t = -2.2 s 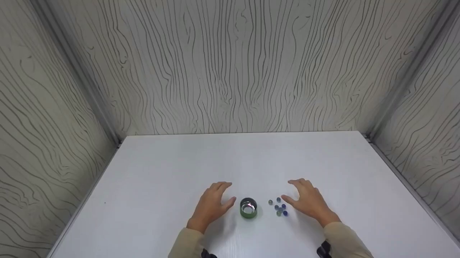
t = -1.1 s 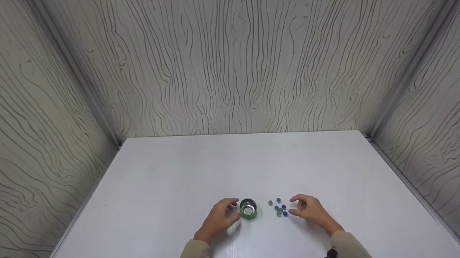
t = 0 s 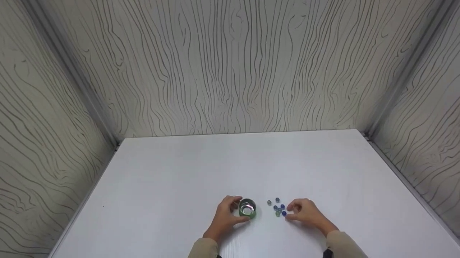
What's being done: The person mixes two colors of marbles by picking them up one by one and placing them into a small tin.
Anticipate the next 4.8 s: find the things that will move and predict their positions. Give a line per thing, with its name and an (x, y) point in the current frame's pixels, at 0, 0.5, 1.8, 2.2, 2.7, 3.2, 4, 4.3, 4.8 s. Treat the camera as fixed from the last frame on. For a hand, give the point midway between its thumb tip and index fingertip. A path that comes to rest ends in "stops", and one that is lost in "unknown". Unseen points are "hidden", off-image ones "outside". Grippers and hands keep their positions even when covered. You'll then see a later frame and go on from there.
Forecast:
dark blue glass marble: (284, 214) (284, 214) (284, 213) (285, 213) (285, 213) (285, 213) (285, 212) (280, 211) (274, 209)
right hand: (291, 220) (291, 220) (290, 220) (290, 220) (290, 220) (290, 220) (290, 219) (285, 218) (279, 216)

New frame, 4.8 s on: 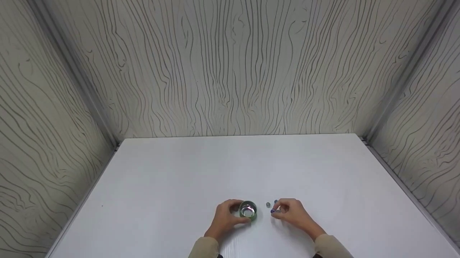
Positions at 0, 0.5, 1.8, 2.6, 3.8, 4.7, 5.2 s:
dark blue glass marble: (272, 211) (268, 210) (258, 208) (254, 206) (253, 206) hidden hidden
right hand: (277, 218) (272, 217) (262, 215) (259, 214) (258, 214) (266, 211) (272, 210)

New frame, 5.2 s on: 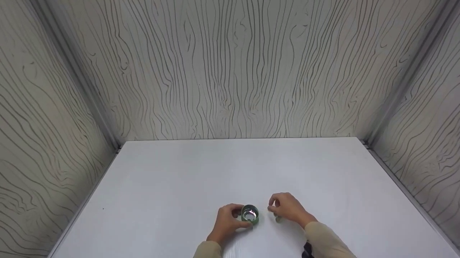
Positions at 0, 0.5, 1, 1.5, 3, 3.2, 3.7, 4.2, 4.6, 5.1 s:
right hand: (273, 213) (279, 213) (284, 215) (286, 217) (287, 219) (287, 219) (289, 219) (289, 218) (287, 218) (285, 216)

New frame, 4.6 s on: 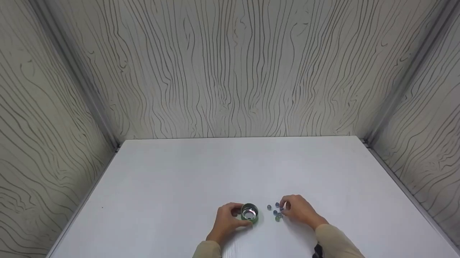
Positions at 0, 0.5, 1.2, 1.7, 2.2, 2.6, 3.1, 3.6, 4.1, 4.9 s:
blue glass marble: (282, 209) (280, 208) (276, 206) (270, 206) (264, 207) (261, 208) (258, 208) (255, 209) hidden hidden
right hand: (287, 217) (285, 215) (281, 214) (275, 214) (268, 215) (266, 215) (262, 214) (260, 216) (260, 216) (265, 216)

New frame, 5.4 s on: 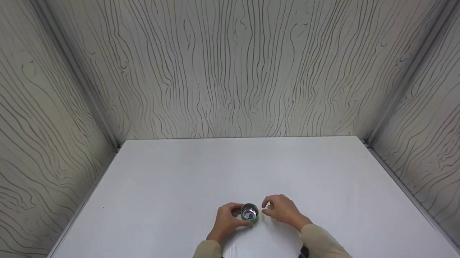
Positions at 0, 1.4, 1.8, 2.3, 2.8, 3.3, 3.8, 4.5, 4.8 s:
right hand: (267, 215) (280, 214) (283, 212) stops

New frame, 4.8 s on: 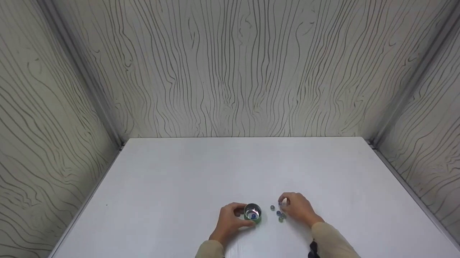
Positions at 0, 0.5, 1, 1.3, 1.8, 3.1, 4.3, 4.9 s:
blue-green glass marble: (280, 204) (277, 204) (272, 205) (270, 205) (267, 206) (259, 209) hidden hidden
right hand: (285, 211) (281, 211) (277, 212) (274, 212) (270, 213) (263, 215) (266, 215) (269, 215)

